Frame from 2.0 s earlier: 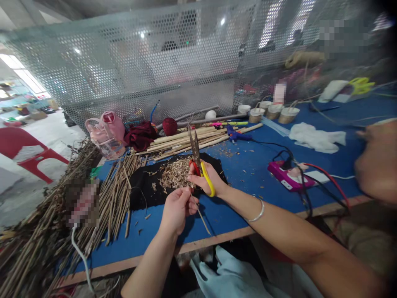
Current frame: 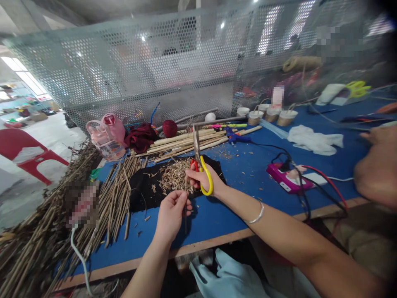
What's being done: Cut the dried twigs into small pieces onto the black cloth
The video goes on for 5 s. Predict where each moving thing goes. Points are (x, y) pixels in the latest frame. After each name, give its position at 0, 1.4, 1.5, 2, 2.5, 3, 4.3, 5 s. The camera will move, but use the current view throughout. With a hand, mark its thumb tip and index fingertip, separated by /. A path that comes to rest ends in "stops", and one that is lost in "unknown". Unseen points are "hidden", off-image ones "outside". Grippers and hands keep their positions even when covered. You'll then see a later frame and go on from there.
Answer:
scissors with yellow and red handles: (200, 162) (195, 188) (195, 185) (197, 164) (195, 168) (198, 160) (206, 159) (194, 173)
thin dried twig: (186, 210) (177, 198) (176, 196) (161, 173) (159, 170) (184, 190) (183, 181) (183, 192)
left hand: (187, 191)/(187, 195) (176, 191)/(176, 195) (172, 190)/(172, 194) (160, 171)/(156, 175) (160, 171)/(159, 176) (187, 181)/(185, 190) (182, 182)/(184, 169) (179, 177)/(179, 173)
right hand: (185, 170)/(192, 173) (187, 199)/(202, 194) (188, 194)/(202, 191) (189, 172)/(202, 174) (187, 177)/(200, 176) (189, 168)/(196, 169) (191, 165)/(199, 165) (186, 186)/(193, 179)

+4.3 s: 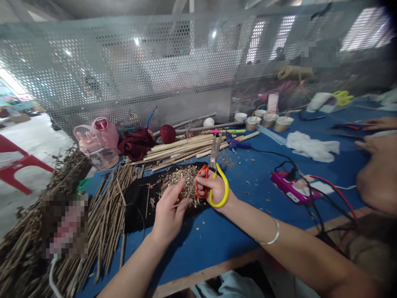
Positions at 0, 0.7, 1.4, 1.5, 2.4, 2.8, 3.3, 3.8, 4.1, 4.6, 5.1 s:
scissors with yellow and red handles: (212, 170) (199, 186) (195, 190) stops
thin dried twig: (187, 197) (188, 209) (189, 210) (189, 210) (185, 208) (184, 207) (177, 196) (181, 199) (181, 198) (181, 198) (181, 194)
left hand: (187, 198)/(188, 183) (183, 191)/(181, 185) (187, 195)/(188, 192) (187, 196)/(189, 193) (183, 192)/(184, 190) (182, 191)/(185, 190) (176, 187)/(178, 187) (179, 190)/(182, 191) (179, 189)/(181, 191) (181, 189)/(182, 189) (182, 190)/(182, 185)
right hand: (196, 178)/(203, 176) (191, 203)/(197, 192) (188, 208)/(194, 198) (188, 208)/(194, 199) (187, 205)/(196, 202) (188, 211)/(196, 200) (188, 212)/(194, 197) (187, 210)/(198, 198) (187, 205)/(199, 199) (187, 205)/(196, 195) (187, 208)/(193, 191)

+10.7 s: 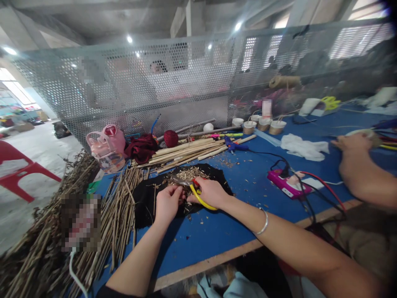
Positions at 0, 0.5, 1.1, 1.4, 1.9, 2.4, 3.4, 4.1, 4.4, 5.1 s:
right hand: (187, 198)/(197, 188) (187, 198)/(197, 189) (187, 197)/(196, 187) (188, 198)/(197, 188) (187, 200)/(195, 187) (186, 199)/(195, 186) (187, 198)/(196, 187) (188, 201)/(196, 189) (189, 199)/(198, 189) (185, 194)/(193, 179)

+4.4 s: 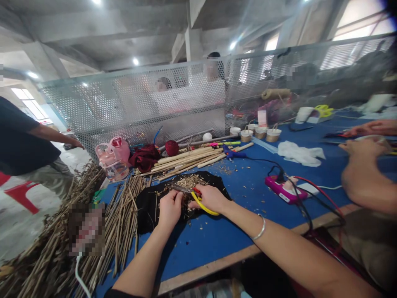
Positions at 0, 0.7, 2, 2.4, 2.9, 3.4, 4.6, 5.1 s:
scissors with yellow and red handles: (194, 194) (189, 188) (190, 193) (192, 194) (198, 184) (165, 185) (199, 181) (198, 184)
thin dried twig: (156, 208) (156, 208) (156, 208) (156, 208) (156, 208) (156, 208) (180, 206) (180, 207)
left hand: (181, 192)/(184, 199) (179, 194)/(182, 202) (178, 189)/(182, 196) (178, 191)/(183, 194) (187, 198)/(184, 205) (183, 195)/(182, 193) (182, 191)/(179, 191) (180, 191)/(178, 191)
right hand: (189, 205)/(198, 196) (184, 200)/(192, 186) (185, 207)/(191, 194) (186, 207)/(194, 196) (193, 196)/(204, 185) (164, 196)/(173, 185) (195, 189)/(199, 185) (194, 191)/(200, 187)

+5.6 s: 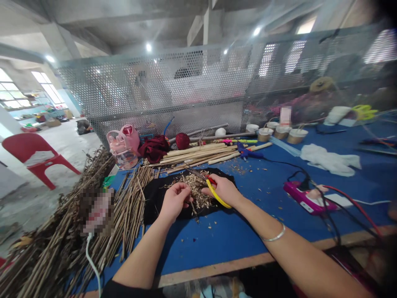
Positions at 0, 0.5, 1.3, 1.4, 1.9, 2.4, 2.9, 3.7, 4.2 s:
scissors with yellow and red handles: (208, 182) (203, 188) stops
right hand: (204, 190)/(209, 185) (197, 200)/(201, 187) (196, 201)/(204, 188) (196, 201)/(204, 189) (197, 202)/(204, 189) (195, 203)/(201, 188) (194, 201)/(203, 192) stops

